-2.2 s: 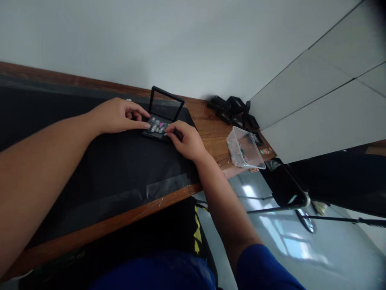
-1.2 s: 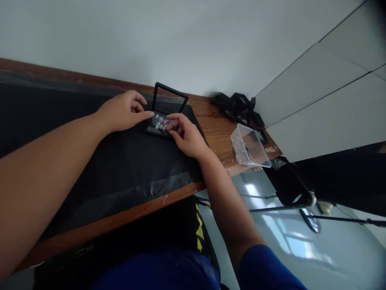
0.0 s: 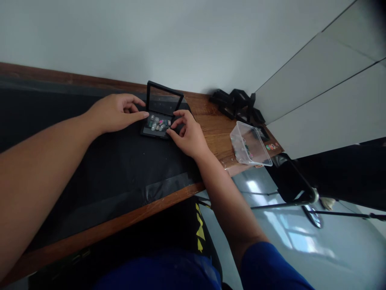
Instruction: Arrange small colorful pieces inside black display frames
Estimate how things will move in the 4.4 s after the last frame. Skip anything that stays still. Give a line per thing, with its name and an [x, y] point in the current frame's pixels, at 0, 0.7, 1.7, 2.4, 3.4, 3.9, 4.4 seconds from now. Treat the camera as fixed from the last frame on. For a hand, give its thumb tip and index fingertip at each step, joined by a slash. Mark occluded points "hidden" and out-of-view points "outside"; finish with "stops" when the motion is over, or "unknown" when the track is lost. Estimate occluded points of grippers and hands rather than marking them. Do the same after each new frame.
black display frame with colorful pieces: [159, 120] [160, 121] [158, 128] [159, 129] [281, 143] [266, 134] [264, 121]
left hand: [149, 116]/[145, 108] [154, 109]/[149, 102] [150, 119]/[154, 112] [153, 126]/[152, 106] [142, 100]/[145, 98] [147, 101]/[145, 105] [145, 100]/[144, 101]
right hand: [166, 131]/[171, 115] [189, 99]/[193, 100] [157, 137]/[167, 109] [153, 146]/[165, 111] [276, 142]/[297, 147] [258, 129]/[281, 134] [264, 111]/[276, 110]

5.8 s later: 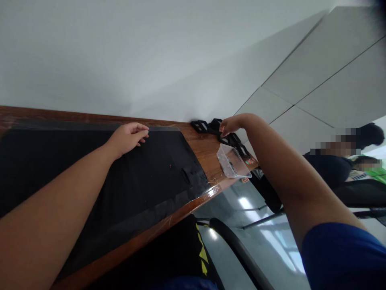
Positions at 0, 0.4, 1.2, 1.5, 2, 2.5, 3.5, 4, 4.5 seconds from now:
black hinged display frame: [222, 131] [140, 122] [134, 128] [131, 129] [134, 130] [137, 130] [140, 130] [143, 128] [147, 131]
left hand: [148, 131]/[149, 131] [138, 108]/[150, 122] [126, 110]/[150, 123] [132, 124]/[141, 126] [136, 122]/[147, 128] [139, 127]/[150, 131] [145, 132]/[146, 128] [150, 134]/[147, 128] [151, 134]/[147, 130]
right hand: [220, 133]/[220, 129] [160, 129]/[152, 128] [123, 147]/[139, 113] [121, 145]/[140, 111] [117, 146]/[142, 111] [125, 146]/[139, 121] [136, 141]/[146, 122] [137, 140]/[145, 121] [139, 138]/[144, 111]

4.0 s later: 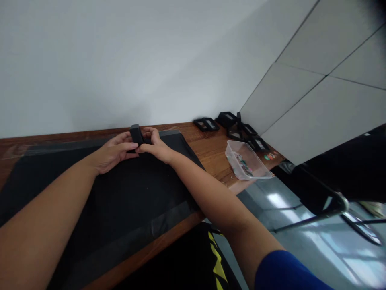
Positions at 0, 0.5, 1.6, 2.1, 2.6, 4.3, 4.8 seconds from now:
black hinged display frame: [138, 138] [141, 140] [144, 140] [141, 141] [140, 142] [142, 144] [146, 147]
left hand: [142, 144]/[142, 137] [144, 143]/[143, 139] [148, 143]/[142, 137] [139, 136]/[148, 144] [133, 134]/[148, 144] [153, 167]/[151, 140] [155, 171]/[157, 140]
right hand: [133, 151]/[142, 130] [132, 149]/[136, 120] [143, 150]/[130, 124] [146, 161]/[136, 127] [134, 166]/[138, 129] [136, 160]/[145, 138] [140, 165]/[139, 140]

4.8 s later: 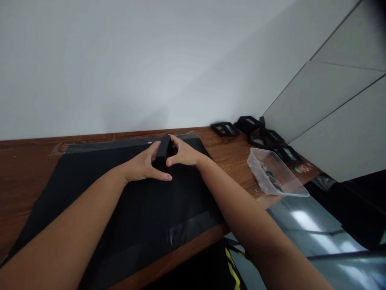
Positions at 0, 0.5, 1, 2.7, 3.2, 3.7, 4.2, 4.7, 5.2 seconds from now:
black hinged display frame: [164, 151] [163, 152] [165, 151] [178, 155] stops
small pale pink piece: hidden hidden hidden hidden hidden [264, 155] [197, 147] [176, 148] [178, 147]
left hand: [173, 177]/[175, 144] [175, 175]/[174, 143] [175, 174]/[173, 145] [179, 178]/[175, 152] [175, 172]/[174, 151] [175, 172]/[174, 151] [179, 174]/[174, 154] [179, 155]/[176, 150] [173, 151]/[175, 149]
right hand: [159, 170]/[158, 144] [158, 166]/[167, 146] [161, 167]/[169, 143] [275, 170]/[270, 167] [278, 183]/[265, 177] [266, 158]/[260, 152] [194, 145]/[201, 136] [175, 146]/[181, 140] [173, 148]/[182, 140]

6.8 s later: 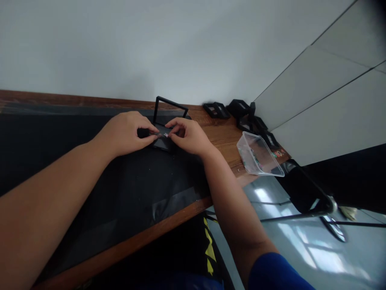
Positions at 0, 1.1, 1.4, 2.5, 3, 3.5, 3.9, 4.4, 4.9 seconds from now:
small pale pink piece: [166, 135] [164, 135] [164, 134] [163, 129] [161, 127] [161, 126] [161, 122] [163, 122] [162, 127]
left hand: [156, 135]/[158, 135] [157, 135]/[163, 137] [159, 137]/[164, 136] [169, 136]/[166, 133] [170, 133]/[166, 132] [167, 131]/[165, 131] [167, 127]/[163, 128] stops
right hand: [170, 137]/[164, 129] [166, 138]/[161, 127] [165, 136]/[163, 126] [157, 126]/[161, 119] [155, 124]/[160, 121] [154, 122]/[161, 118] [155, 121]/[161, 116] [157, 125]/[161, 120] [158, 127]/[161, 114]

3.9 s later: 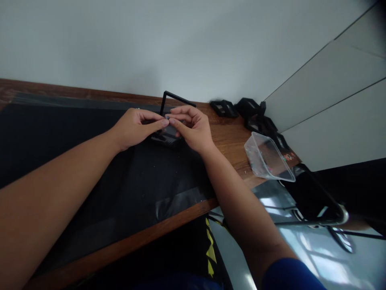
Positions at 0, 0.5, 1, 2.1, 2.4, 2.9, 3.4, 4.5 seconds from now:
small pale pink piece: [168, 118] [169, 118] [168, 123] [167, 134] [171, 137] [168, 137] [168, 134] [168, 133]
left hand: [173, 123]/[169, 124] [174, 125]/[170, 125] [173, 122]/[169, 125] [165, 135]/[164, 130] [162, 136]/[163, 131] [163, 135]/[158, 132] unknown
right hand: [161, 117]/[168, 112] [163, 121]/[167, 116] [164, 123]/[168, 110] [169, 137]/[164, 128] [174, 138]/[168, 127] [167, 140]/[166, 128] [172, 133]/[170, 118] [168, 134]/[169, 134]

